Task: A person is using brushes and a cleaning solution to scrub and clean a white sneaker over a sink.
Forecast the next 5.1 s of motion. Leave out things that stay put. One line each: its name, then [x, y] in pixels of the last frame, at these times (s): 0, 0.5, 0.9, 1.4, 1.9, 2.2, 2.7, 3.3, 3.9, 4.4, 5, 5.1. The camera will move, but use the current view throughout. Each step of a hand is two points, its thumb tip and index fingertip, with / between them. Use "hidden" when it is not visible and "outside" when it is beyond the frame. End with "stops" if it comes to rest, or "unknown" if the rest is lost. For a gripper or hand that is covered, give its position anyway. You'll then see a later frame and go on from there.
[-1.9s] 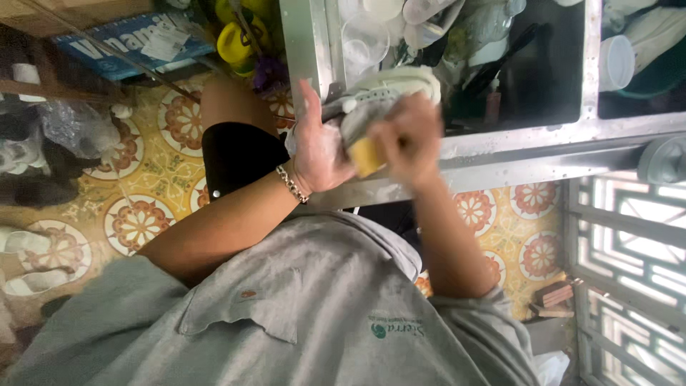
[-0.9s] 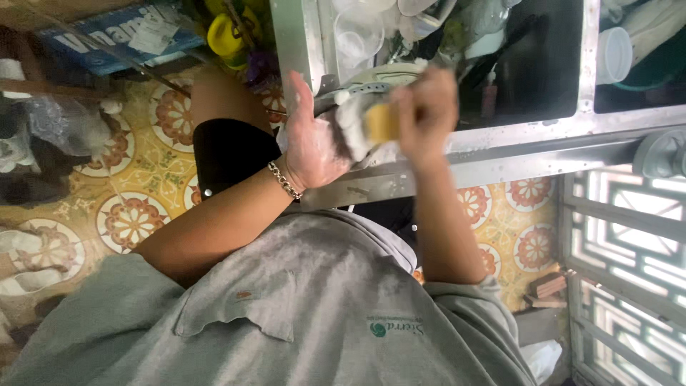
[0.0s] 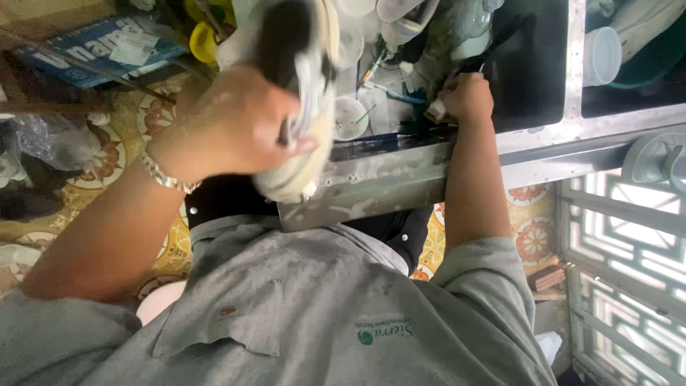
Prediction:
white sneaker: [295, 91] [285, 100] [287, 102] [275, 116] [273, 116] [264, 120] [288, 116] [331, 108] [340, 94] [354, 91] [390, 77] [399, 71]
yellow wooden scrub brush: [439, 107] [423, 106] stops
black long-handled brush: hidden [407, 52] [403, 55] [393, 92] [383, 97] [382, 94] [379, 90] [381, 72] [395, 64] [420, 45] [496, 29] [499, 31]
left hand: [313, 143]/[269, 148] [233, 140]/[275, 134] [237, 143]/[299, 117] [253, 119]/[254, 141] [231, 168]/[259, 136] [200, 142]/[183, 112] [258, 98]/[250, 105] [315, 116]/[283, 91] [326, 106]/[304, 64] [330, 116]/[322, 73] [377, 85]/[365, 41] [379, 81]/[367, 33]
right hand: [443, 92]/[446, 93] [399, 65]/[422, 30] [399, 71]/[416, 39] [404, 87]/[403, 75] [388, 117]/[399, 92] [367, 115]/[370, 107] [381, 117]/[393, 133] [353, 136]/[374, 124] [366, 142]/[373, 126] [396, 102]/[385, 105] [428, 99]/[453, 90] [445, 100]/[469, 92]

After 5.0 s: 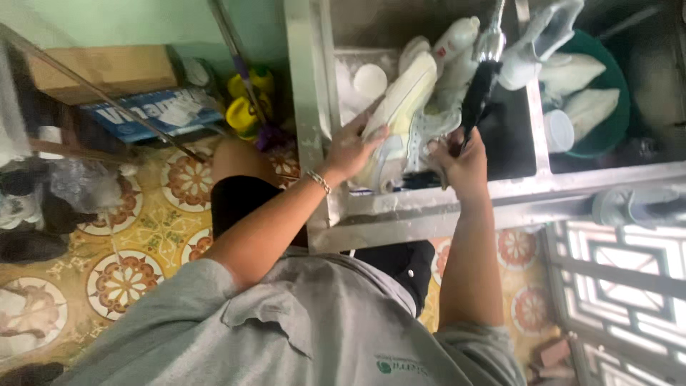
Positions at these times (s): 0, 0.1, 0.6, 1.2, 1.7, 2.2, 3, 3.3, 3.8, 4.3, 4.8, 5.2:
white sneaker: [403, 127] [409, 124] [393, 107] [409, 142] [408, 149] [411, 153] stops
black long-handled brush: [477, 99] [479, 101] [471, 143] [442, 167] [409, 190] [423, 185] [417, 189] [418, 190] [395, 205] [401, 202] [398, 208] [418, 193]
left hand: [398, 126]/[387, 101] [398, 125]/[388, 96] [364, 98]/[365, 92] [401, 123]/[402, 121] [401, 124]/[402, 123] [404, 126]/[407, 128] [403, 129]/[405, 128] [405, 127]/[407, 127] [399, 126]/[411, 123] [400, 125]/[383, 140] stops
right hand: [430, 147]/[450, 140] [443, 149]/[461, 143] [466, 172]/[480, 165] [449, 180]/[450, 170] [423, 202]/[420, 202] [435, 193]/[437, 190] [445, 198]/[437, 193] [445, 203]/[436, 196] [406, 213]/[401, 221] [410, 219]/[409, 209] [409, 223]/[403, 234] [422, 179]/[417, 186]

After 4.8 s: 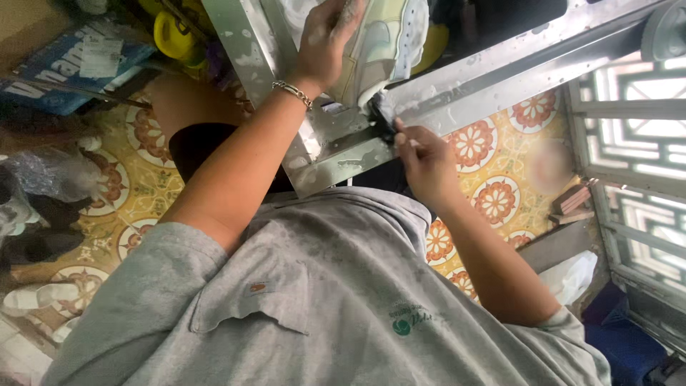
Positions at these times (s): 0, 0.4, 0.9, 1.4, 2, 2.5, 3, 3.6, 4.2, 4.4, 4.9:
black long-handled brush: [385, 120] [406, 94] [383, 99] [427, 59] [435, 62] [400, 98] [390, 100] [384, 120] [402, 94] [379, 114] [390, 110]
left hand: [358, 1]/[339, 33] [352, 1]/[346, 33] [353, 3]/outside [361, 6]/[375, 8] [363, 2]/outside outside outside outside/[377, 16] outside [363, 5]/outside [361, 3]/[385, 7]
right hand: [401, 136]/[398, 151] [408, 72]/[402, 85] [400, 101]/[391, 100] [439, 62]/[437, 54] [451, 70]/[454, 66] [425, 112]/[426, 107] [405, 116]/[406, 107] [403, 128]/[402, 146] [418, 91]/[405, 103] [390, 116]/[385, 126] [404, 138]/[401, 116]

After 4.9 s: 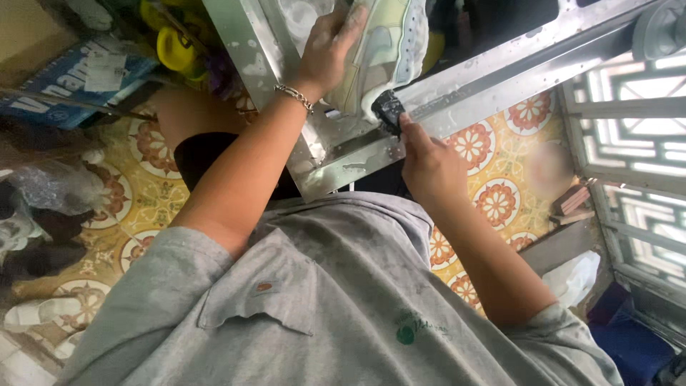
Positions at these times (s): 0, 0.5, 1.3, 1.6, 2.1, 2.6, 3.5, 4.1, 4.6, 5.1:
white sneaker: [381, 51] [375, 47] [283, 21] [316, 41] [324, 73] [334, 106] [333, 125] [341, 123] stops
black long-handled brush: [391, 114] [390, 102] [399, 47] [402, 20] [395, 5] [430, 16] [376, 73] [394, 73] [364, 107] [384, 86]
left hand: [362, 12]/[384, 16] [350, 2]/[339, 35] [243, 41]/[238, 9] [311, 71]/[309, 54] [340, 94]/[320, 41] [358, 126]/[369, 98] [362, 100]/[330, 65] [374, 113]/[359, 69] [376, 112]/[367, 68] [347, 109]/[332, 78]
right hand: [406, 140]/[402, 120] [402, 123]/[401, 104] [341, 62]/[351, 52] [436, 29]/[393, 71] [396, 78]/[400, 49] [438, 55]/[421, 72] [400, 99]/[396, 93] [418, 93]/[411, 86] [383, 125]/[383, 117] [408, 106]/[406, 108]

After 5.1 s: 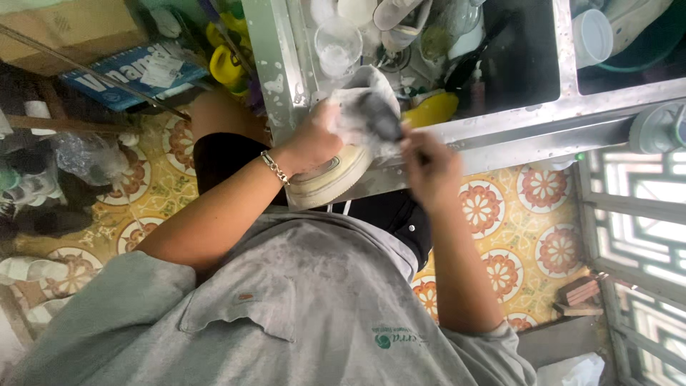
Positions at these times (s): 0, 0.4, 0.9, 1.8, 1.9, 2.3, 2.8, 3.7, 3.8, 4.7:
white sneaker: [343, 142] [345, 143] [346, 144] [353, 102] [349, 99] [347, 99] stops
black long-handled brush: [386, 121] [375, 122] [374, 123] [405, 129] [411, 134] [403, 145] [391, 148] [374, 153] [373, 168] [385, 151]
left hand: [349, 133]/[343, 105] [373, 141]/[367, 105] [383, 150]/[375, 113] [362, 192]/[359, 154] [353, 171]/[357, 147] [356, 157]/[346, 156] [348, 166]/[347, 152] [346, 152]/[347, 153] [344, 154]/[345, 153] [348, 155]/[341, 156]
right hand: [404, 142]/[402, 144] [396, 141]/[390, 140] [387, 141]/[388, 142] [417, 156]/[414, 143] [424, 162]/[423, 150] [416, 167]/[416, 166] [406, 167]/[406, 166] [390, 172]/[390, 174] [392, 180]/[391, 185] [401, 167]/[401, 163]

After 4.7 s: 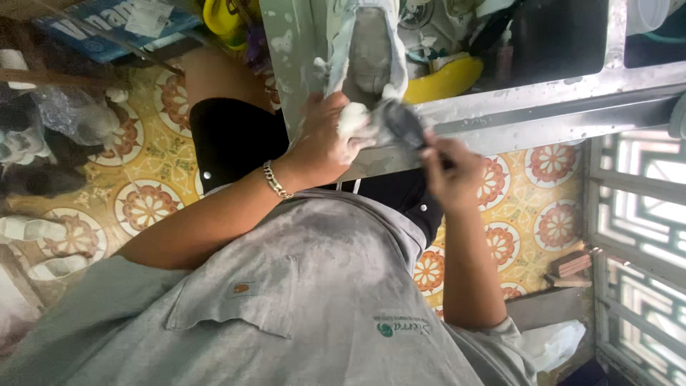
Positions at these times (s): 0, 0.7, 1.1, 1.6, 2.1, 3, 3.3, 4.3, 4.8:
white sneaker: [364, 70] [355, 60] [344, 59] [381, 82] [402, 35] [376, 8] outside outside outside
black long-handled brush: [407, 129] [452, 40] hidden hidden hidden [413, 52] stops
teal and white toothbrush: hidden hidden hidden hidden hidden [425, 47] [423, 55] [449, 15] outside
left hand: [367, 132]/[360, 133] [358, 148]/[356, 132] [335, 151]/[332, 144] [351, 165]/[347, 155] [347, 67]/[370, 48] outside outside outside outside
right hand: [423, 146]/[423, 141] [463, 70]/[460, 55] [366, 100]/[396, 36] [452, 54]/[449, 44] [479, 8]/[491, 18] [479, 39]/[477, 33] [451, 47]/[440, 46] [456, 52]/[459, 27] [444, 21]/[438, 23]

